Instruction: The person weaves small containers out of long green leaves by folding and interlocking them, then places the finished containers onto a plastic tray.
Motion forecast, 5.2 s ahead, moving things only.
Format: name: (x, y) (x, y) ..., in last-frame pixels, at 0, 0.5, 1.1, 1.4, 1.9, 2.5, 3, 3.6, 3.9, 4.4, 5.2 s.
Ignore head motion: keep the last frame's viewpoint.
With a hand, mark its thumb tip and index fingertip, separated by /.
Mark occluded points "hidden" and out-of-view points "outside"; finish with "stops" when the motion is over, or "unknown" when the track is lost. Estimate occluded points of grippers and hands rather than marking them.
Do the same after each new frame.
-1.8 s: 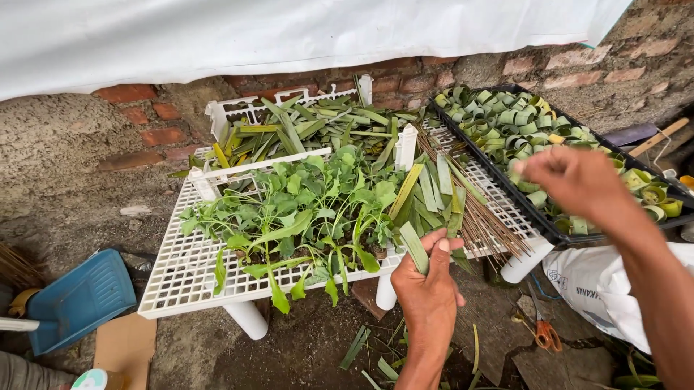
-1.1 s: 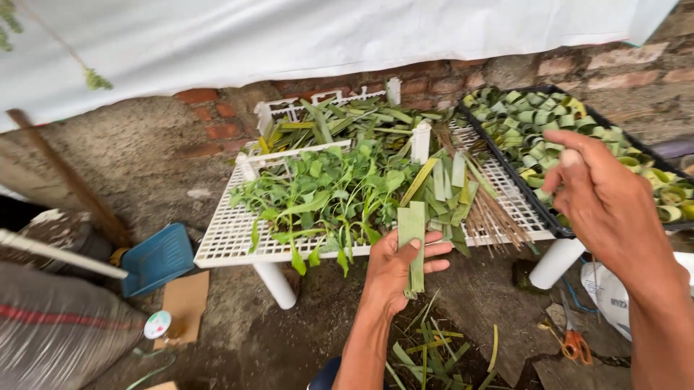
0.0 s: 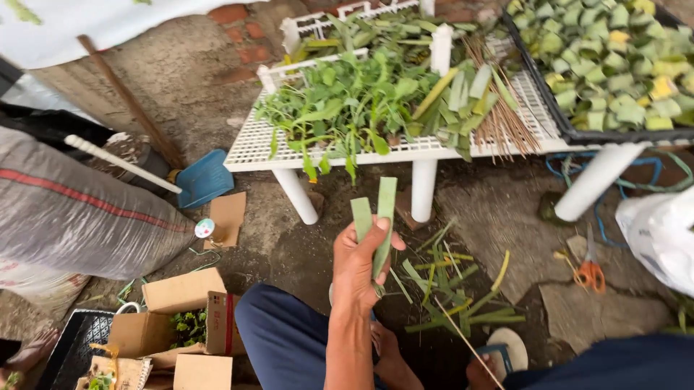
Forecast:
green leaf strip for rolling: (384, 225) (397, 248) (409, 253) (389, 249) (394, 256) (416, 260) (420, 242) (416, 254) (416, 253) (416, 253) (414, 266)
green leaf strip for rolling: (363, 223) (372, 244) (380, 258) (363, 255) (367, 258) (386, 261) (379, 253) (380, 257) (384, 259) (379, 255) (379, 258)
thin wooden stick: hidden hidden hidden (449, 266) (450, 250) (441, 225) hidden hidden hidden hidden hidden
left hand: (384, 222)/(388, 223) (398, 246)/(405, 240) (409, 257)/(414, 265) (390, 253)/(393, 254) (395, 258)/(397, 261) (417, 262)/(414, 271) (400, 246)/(415, 257) (404, 257)/(398, 226) (405, 257)/(414, 237) (419, 262)/(408, 253) (417, 267)/(410, 270)

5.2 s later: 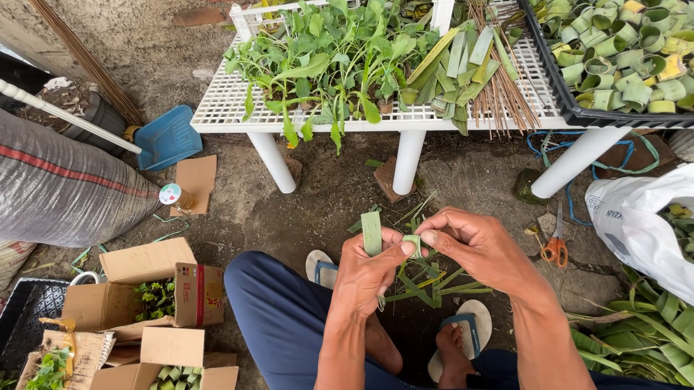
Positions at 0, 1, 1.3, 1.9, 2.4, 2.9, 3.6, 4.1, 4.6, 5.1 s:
green leaf strip for rolling: (411, 245) (406, 230) (396, 226) (403, 222) (401, 223) (415, 232) (426, 243) (415, 234) (408, 224) (411, 220)
green leaf strip for rolling: (372, 235) (366, 235) (360, 235) (374, 241) (363, 241) (370, 240) (383, 242) (375, 237) (393, 237) (374, 231)
thin wooden stick: hidden hidden hidden hidden (542, 297) (566, 280) (523, 213) (521, 233) hidden hidden
left hand: (413, 246)/(405, 248) (406, 232)/(400, 220) (395, 230)/(395, 220) (400, 233)/(401, 224) (401, 230)/(404, 222) (410, 243)/(416, 233) (420, 249)/(425, 250) (415, 247)/(423, 236) (404, 236)/(410, 231) (410, 231)/(407, 224)
right hand: (427, 235)/(412, 233) (434, 227)/(412, 212) (425, 243)/(409, 223) (421, 243)/(410, 225) (416, 242)/(413, 227) (435, 249)/(425, 233) (444, 247)/(432, 243) (430, 237)/(415, 239) (424, 233)/(410, 225) (424, 232)/(418, 227)

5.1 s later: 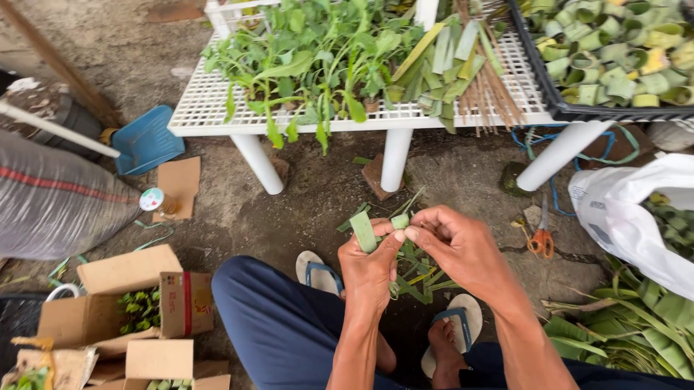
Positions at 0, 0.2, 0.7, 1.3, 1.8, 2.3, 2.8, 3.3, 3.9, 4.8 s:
green leaf strip for rolling: (363, 233) (374, 230) (381, 224) (377, 234) (417, 259) (426, 237) (418, 241) (418, 239) (405, 235) (402, 228)
left hand: (400, 232)/(397, 224) (407, 231)/(406, 223) (378, 206)/(397, 210) (371, 208)/(388, 218) (419, 239)/(427, 248) (407, 239)/(423, 235) (407, 245)/(408, 217) (413, 240)/(410, 235) (408, 240)/(405, 240) (403, 238)/(399, 228)
right hand: (414, 233)/(407, 228) (427, 228)/(423, 230) outside (476, 127)/(478, 110) (436, 221)/(430, 214) (439, 237)/(431, 224) (422, 246)/(416, 223) (430, 236)/(422, 230) (423, 237)/(413, 219) (420, 250)/(407, 230)

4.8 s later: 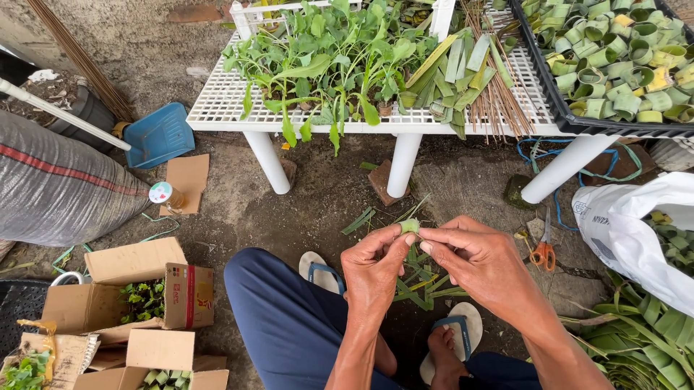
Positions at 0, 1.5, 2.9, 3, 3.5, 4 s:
green leaf strip for rolling: (410, 227) (393, 229) (421, 248) (422, 248) (430, 254) (429, 259)
left hand: (410, 238)/(406, 228) (394, 237)/(389, 231) (414, 252)/(419, 254) (415, 252)/(419, 253) (423, 258)/(425, 263) (423, 261)/(425, 265)
right hand: (427, 249)/(415, 230) (410, 244)/(399, 230) (445, 252)/(428, 252) (446, 252)/(428, 252) (451, 259)/(439, 259) (446, 267)/(437, 266)

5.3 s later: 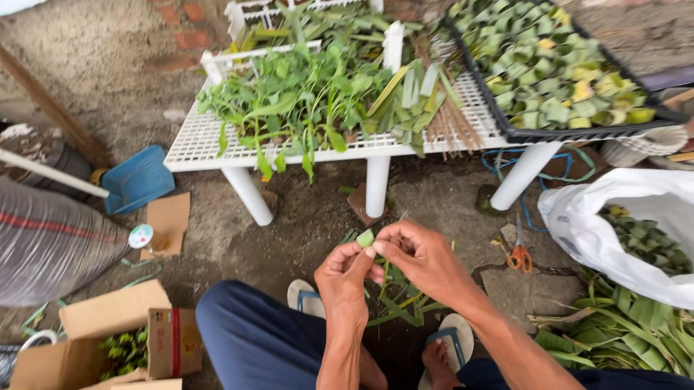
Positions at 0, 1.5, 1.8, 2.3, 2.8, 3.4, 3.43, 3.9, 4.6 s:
thin wooden stick: hidden hidden hidden (481, 94) (488, 95) (495, 97) (495, 98) (488, 86) (521, 58)
left hand: (371, 248)/(372, 244) (417, 199)/(414, 201) (420, 213)/(414, 209) (410, 214)/(403, 210) (417, 217)/(413, 211) (423, 224)/(416, 203) (422, 225)/(416, 202) (424, 221)/(418, 208) (402, 210)/(404, 203)
right hand: (378, 247)/(377, 250) (450, 56)/(454, 61) (397, 98)/(402, 104) (388, 143)/(393, 109) (398, 144)/(399, 118) (404, 141)/(411, 119) (403, 140)/(411, 119) (408, 130)/(425, 130) (426, 95)/(422, 87)

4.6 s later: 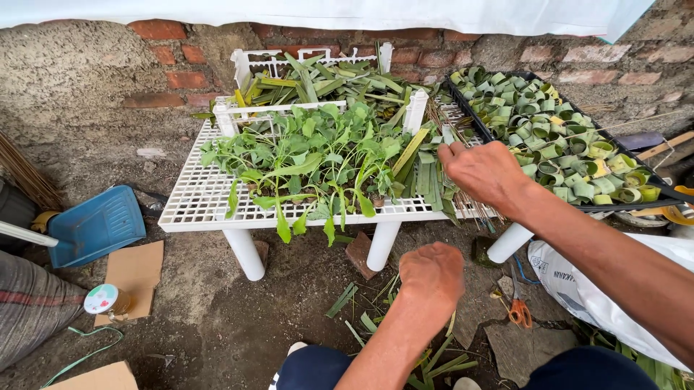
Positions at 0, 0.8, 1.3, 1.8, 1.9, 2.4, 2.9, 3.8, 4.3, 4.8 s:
thin wooden stick: (564, 140) hidden hidden hidden (557, 283) (500, 252) (509, 246) hidden hidden (559, 245)
bunch of green leaf strips: (445, 149) (450, 161) (448, 169) (460, 173) (473, 177) (484, 165) (495, 162) (443, 200) (410, 198) (421, 191)
small bunch of pale leaf strips: hidden hidden (432, 182) (432, 173) (442, 176) (418, 197) (426, 161) hidden hidden hidden
left hand: (434, 280)/(434, 271) (436, 174)/(451, 198) (427, 152)/(452, 171) (462, 182)/(455, 181) (473, 187)/(463, 186) (432, 186)/(440, 194) (429, 174)/(400, 154) (443, 172)/(452, 175) (362, 160)/(394, 172) (418, 169)/(428, 183)
right hand: (463, 164)/(455, 155) (478, 153)/(490, 141) (464, 207)/(470, 195) (493, 201)/(493, 192) (500, 191)/(496, 190) (481, 170)/(478, 175) (489, 160)/(492, 168) (453, 216)/(448, 215) (460, 237)/(457, 235) (452, 236)/(442, 220)

